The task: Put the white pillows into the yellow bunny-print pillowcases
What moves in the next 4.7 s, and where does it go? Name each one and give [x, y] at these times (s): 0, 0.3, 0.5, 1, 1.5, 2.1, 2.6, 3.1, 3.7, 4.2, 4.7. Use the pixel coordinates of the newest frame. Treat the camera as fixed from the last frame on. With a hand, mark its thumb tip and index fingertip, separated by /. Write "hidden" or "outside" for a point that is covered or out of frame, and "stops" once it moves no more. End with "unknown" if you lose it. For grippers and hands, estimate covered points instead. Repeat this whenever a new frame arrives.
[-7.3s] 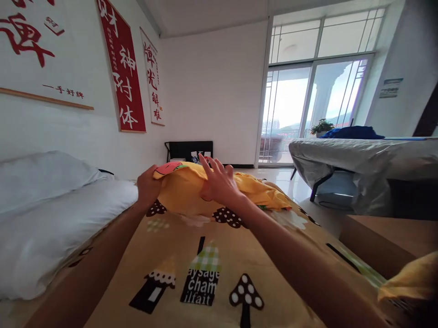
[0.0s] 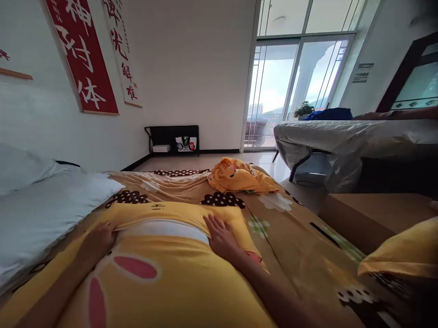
yellow bunny-print pillowcase: [164, 266] [169, 257] [159, 249] [168, 245] [159, 249] [156, 250] [163, 257] [163, 263] [168, 249] [168, 255] [165, 261]
white pillow: [163, 231] [172, 231] [161, 228] [169, 228] [164, 228] [165, 232] [170, 225] [171, 232] [171, 228] [174, 232] [177, 237]
left hand: [112, 226]/[117, 227] [138, 224]/[147, 220] [198, 254]/[209, 251] [211, 242]/[218, 230] [221, 243]/[226, 238] [195, 250]/[207, 245] [111, 217]/[120, 212] [107, 226]/[115, 222] [221, 236]/[228, 226] [228, 226]/[228, 225] [234, 225]/[233, 222]
right hand: [213, 234]/[206, 215] [212, 234]/[207, 214] [215, 231]/[207, 217] [231, 220]/[225, 220] [221, 211]/[217, 211] [235, 243]/[229, 224] [238, 234]/[227, 218] [243, 219]/[233, 206] [225, 211]/[222, 210] [241, 205]/[234, 201] [238, 208]/[232, 202]

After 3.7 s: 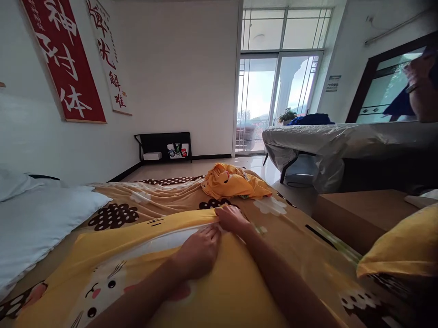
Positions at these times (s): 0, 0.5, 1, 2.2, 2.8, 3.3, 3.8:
yellow bunny-print pillowcase: [161, 269] [161, 276] [158, 283] [161, 272] stops
white pillow: [164, 243] [167, 248] [170, 253] [171, 248] [170, 249] [173, 247] [174, 248]
left hand: [219, 248]/[225, 236] [226, 235]/[225, 235] [231, 234]/[230, 231] [235, 227]/[233, 211] [235, 225]/[234, 217] [234, 220]/[231, 209] [233, 221]/[235, 209]
right hand: [221, 220]/[218, 218] [237, 212]/[230, 208] [234, 215]/[227, 209] [229, 214]/[223, 210] [232, 211]/[227, 211] [230, 213]/[224, 207] [234, 210]/[226, 201]

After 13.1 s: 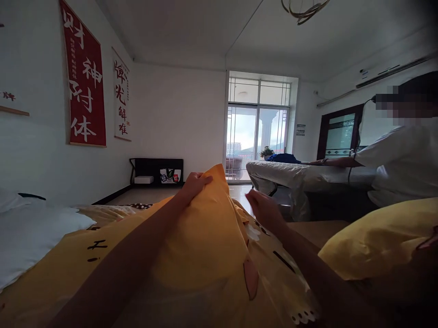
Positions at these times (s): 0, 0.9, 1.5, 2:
yellow bunny-print pillowcase: [168, 255] [164, 254] [165, 255] [155, 248]
white pillow: [171, 301] [184, 281] [181, 285] hidden
left hand: [216, 177]/[210, 182] [208, 172]/[201, 175] [207, 170]/[202, 175] [216, 166]/[214, 169]
right hand: [247, 198]/[248, 205] [234, 193]/[232, 198] [244, 196]/[244, 203] [215, 201]/[217, 211]

